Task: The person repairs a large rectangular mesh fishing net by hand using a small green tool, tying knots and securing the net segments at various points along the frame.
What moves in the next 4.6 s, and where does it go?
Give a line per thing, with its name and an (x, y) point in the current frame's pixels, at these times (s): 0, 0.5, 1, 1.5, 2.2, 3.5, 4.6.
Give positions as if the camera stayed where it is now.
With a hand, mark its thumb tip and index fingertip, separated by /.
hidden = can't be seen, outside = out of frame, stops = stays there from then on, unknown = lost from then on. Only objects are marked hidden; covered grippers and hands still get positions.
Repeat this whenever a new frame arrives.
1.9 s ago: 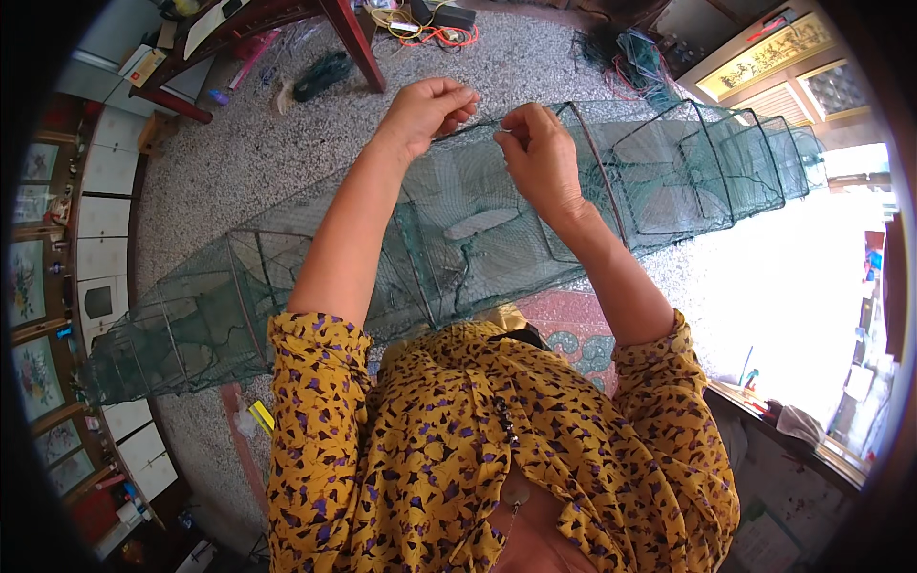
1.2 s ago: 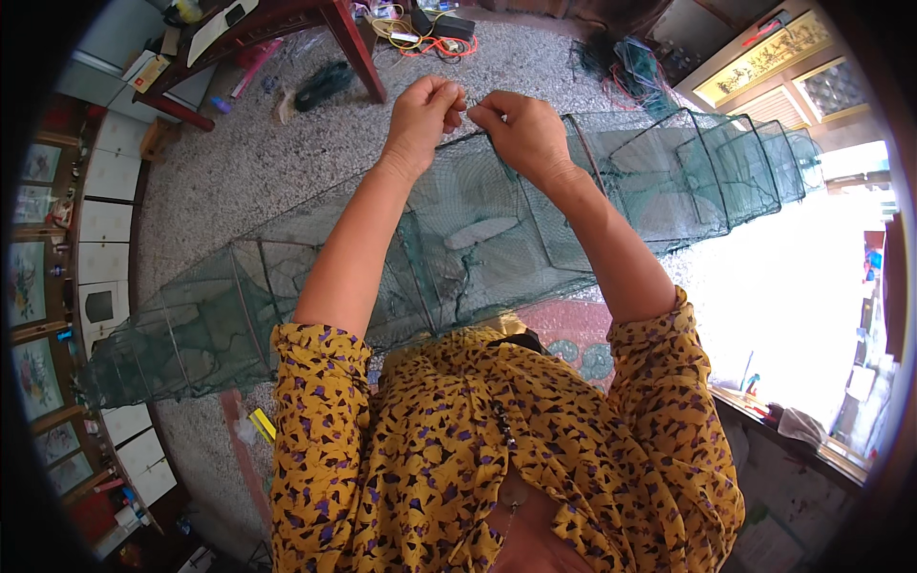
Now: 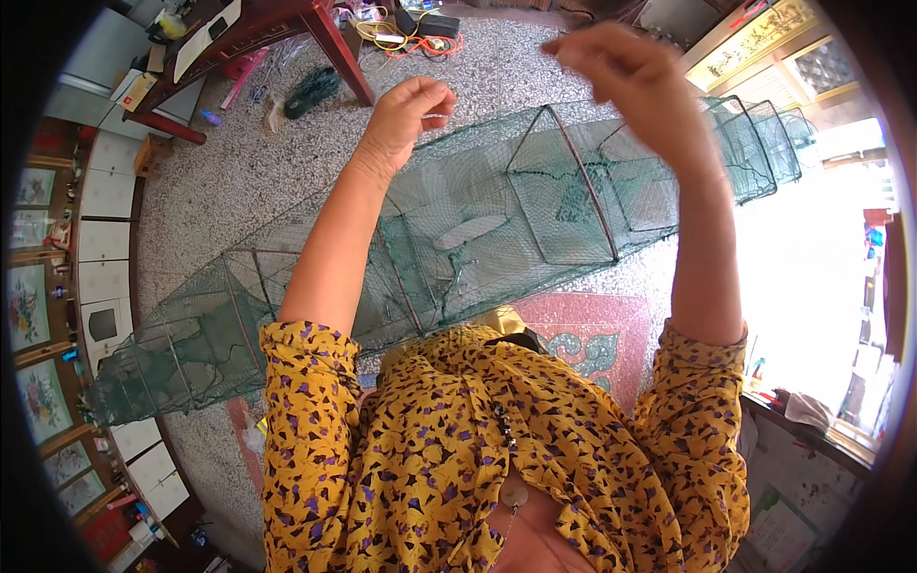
small green netting needle: hidden hidden hidden (512, 22) (651, 76) (481, 96) hidden
left hand: (441, 85)/(448, 95) (452, 87)/(457, 96) (465, 90)/(469, 98) (466, 98)/(469, 103) (478, 82)/(484, 95) (466, 72)/(471, 87) (480, 65)/(485, 78)
right hand: (570, 63)/(556, 58) (503, 141)/(508, 133) (474, 110)/(481, 110) outside (633, 5)/(619, 6) (479, 101)/(489, 106) (531, 141)/(537, 144)

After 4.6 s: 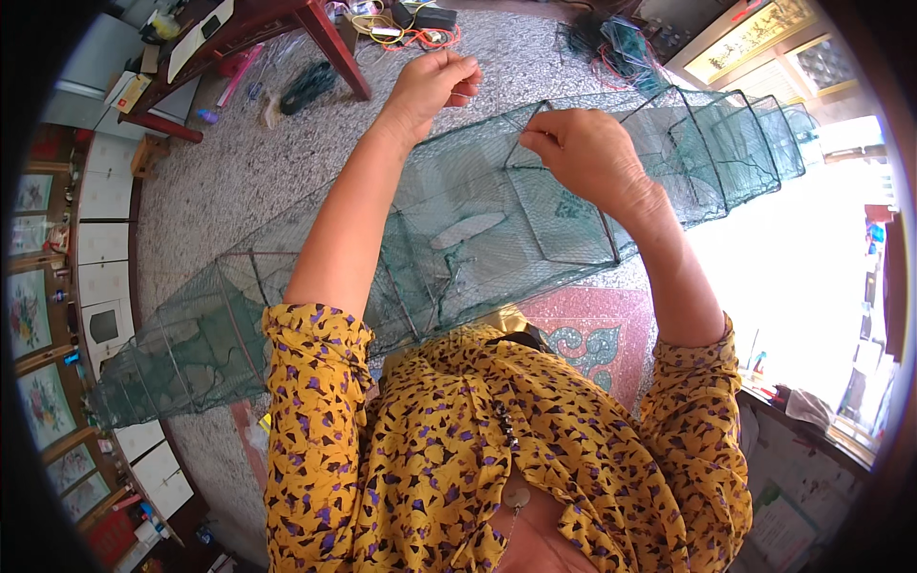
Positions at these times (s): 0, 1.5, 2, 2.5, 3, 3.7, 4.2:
small green netting needle: hidden (552, 13) hidden hidden hidden (542, 11) (592, 164)
left hand: (473, 61)/(478, 74) (485, 88)/(494, 81) (493, 67)/(497, 80) (481, 71)/(485, 81) (491, 79)/(493, 92) (514, 105)/(529, 102) (502, 71)/(504, 83)
right hand: (527, 139)/(534, 141) outside (551, 82)/(550, 81) (519, 133)/(535, 138) (502, 114)/(508, 106) outside (543, 106)/(549, 108)

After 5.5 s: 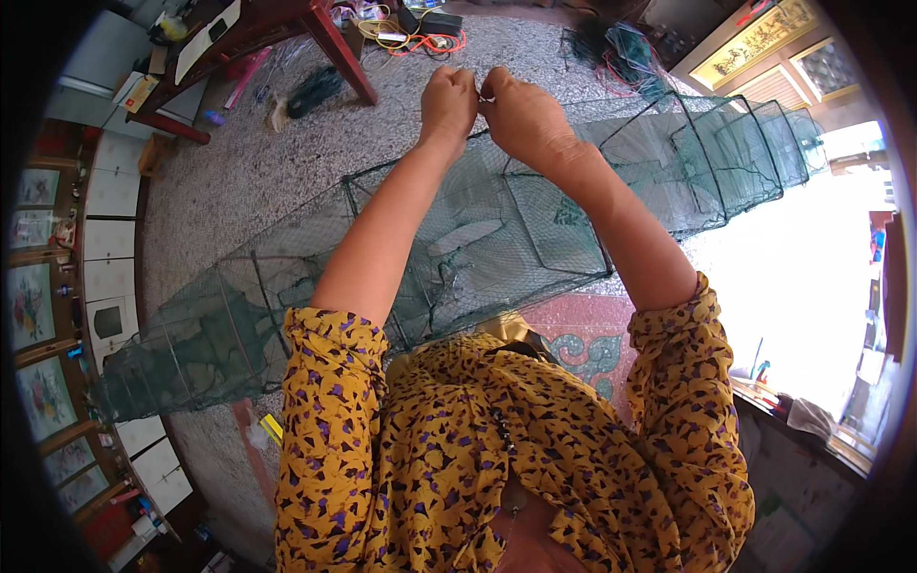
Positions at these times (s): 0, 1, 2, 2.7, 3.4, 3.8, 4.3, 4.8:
small green netting needle: hidden (610, 27) hidden hidden (590, 35) (628, 193) (568, 205) (597, 144)
left hand: (462, 73)/(471, 84) (530, 107)/(534, 115) (511, 81)/(514, 90) (508, 68)/(512, 82) (537, 99)/(545, 106) (517, 78)/(521, 86) (518, 81)/(520, 87) (521, 89)/(525, 94)
right hand: (485, 103)/(494, 91) outside (531, 139)/(548, 144) (520, 110)/(524, 104) outside (557, 111)/(562, 116) (532, 133)/(545, 115) (535, 121)/(530, 108)

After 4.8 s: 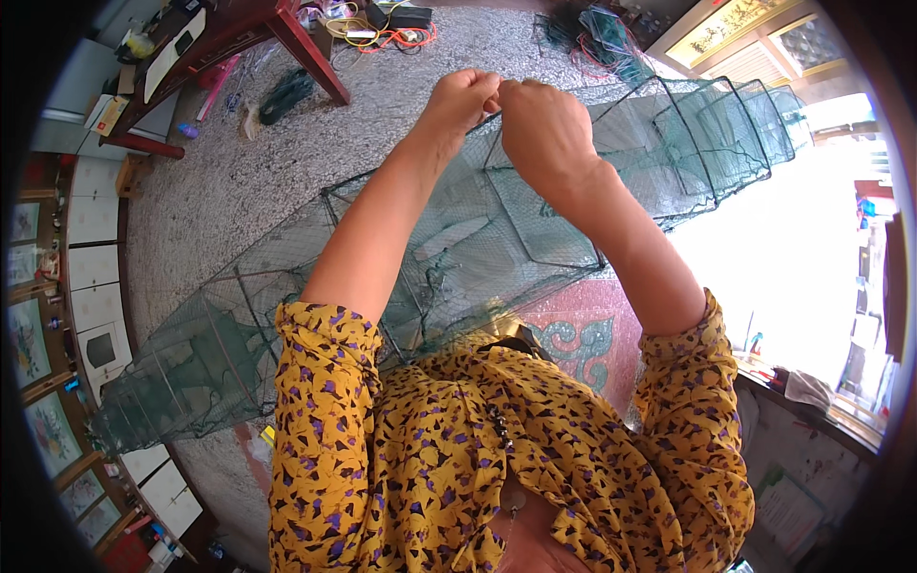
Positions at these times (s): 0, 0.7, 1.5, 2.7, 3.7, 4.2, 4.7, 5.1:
long green mesh fishing net trap: (444, 244) (445, 245) (425, 266) (423, 263) (422, 265) (426, 263) (430, 264) (377, 296)
small green netting needle: (582, 138) (619, 36) hidden hidden hidden hidden hidden hidden
left hand: (498, 83)/(502, 88) (506, 79)/(515, 78) (476, 83)/(476, 90) (487, 119)/(490, 116) (495, 87)/(490, 77) (505, 91)/(504, 77) (509, 103)/(520, 98) (488, 206)/(480, 185)
right hand: (515, 116)/(509, 103) outside (605, 70)/(598, 65) (477, 113)/(496, 106) (408, 95)/(410, 81) (327, 37)/(338, 31) unknown

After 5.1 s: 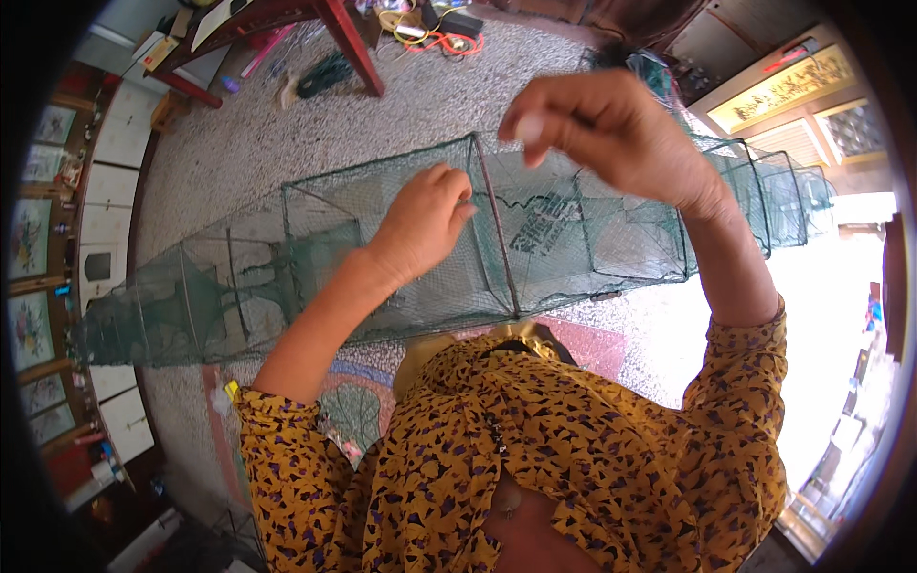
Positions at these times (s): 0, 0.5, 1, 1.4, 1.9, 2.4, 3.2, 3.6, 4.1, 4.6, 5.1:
long green mesh fishing net trap: (437, 246) (437, 246) (437, 246) (351, 260) (359, 256) (360, 253) (349, 252) (358, 250) (359, 248) (364, 248) (351, 254)
small green netting needle: hidden (380, 212) hidden hidden hidden hidden hidden hidden hidden hidden (502, 31)
left hand: (470, 210)/(467, 190) (392, 217)/(388, 209) (384, 182)/(397, 169) (395, 184)/(394, 171) (411, 179)/(406, 165) (413, 180)/(390, 160) (400, 175)/(377, 158) (406, 176)/(386, 154) (408, 174)/(388, 157) (413, 176)/(377, 154) (405, 175)/(387, 137)
right hand: (533, 129)/(521, 139) (431, 290)/(436, 279) (380, 248)/(386, 243) (423, 108)/(417, 102) (378, 151)/(377, 144) (248, 159)/(255, 154) (392, 92)/(390, 96) (419, 127)/(417, 123) (382, 159)/(380, 142) (270, 60)/(278, 52) outside

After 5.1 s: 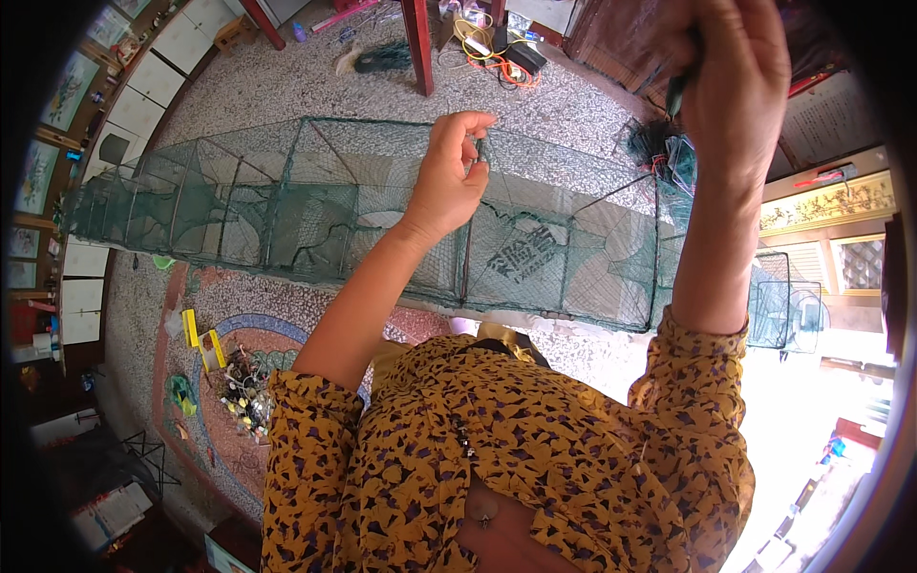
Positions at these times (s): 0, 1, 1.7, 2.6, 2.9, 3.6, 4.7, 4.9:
small green netting needle: (676, 89) (485, 136) (592, 15) hidden hidden (554, 60) (480, 146) hidden
left hand: (489, 165)/(489, 124) (490, 166)/(475, 150) (493, 171)/(482, 122) (482, 183)/(471, 161) (485, 185)/(475, 165) (493, 186)/(496, 132) (486, 188)/(472, 172) (489, 189)/(474, 173)
right hand: outside (464, 137)/(470, 126) unknown

